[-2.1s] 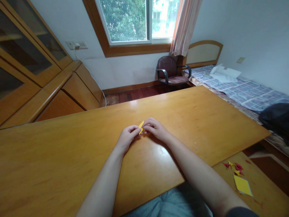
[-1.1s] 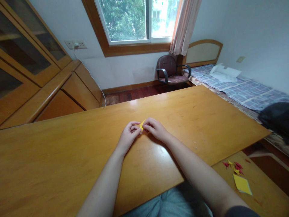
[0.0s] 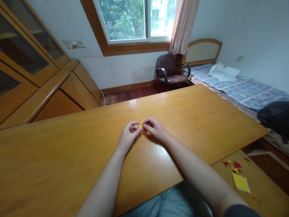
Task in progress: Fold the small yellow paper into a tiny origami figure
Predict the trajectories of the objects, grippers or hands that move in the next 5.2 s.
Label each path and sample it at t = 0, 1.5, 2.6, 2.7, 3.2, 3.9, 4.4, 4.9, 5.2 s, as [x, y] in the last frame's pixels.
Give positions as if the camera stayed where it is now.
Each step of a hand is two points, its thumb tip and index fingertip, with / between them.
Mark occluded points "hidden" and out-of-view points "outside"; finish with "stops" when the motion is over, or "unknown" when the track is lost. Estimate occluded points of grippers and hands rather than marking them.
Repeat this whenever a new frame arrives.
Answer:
left hand: [143, 129]/[140, 125] [143, 129]/[140, 125] [143, 130]/[139, 125] [143, 130]/[139, 126] [142, 128]/[141, 130] [143, 129]/[142, 131] stops

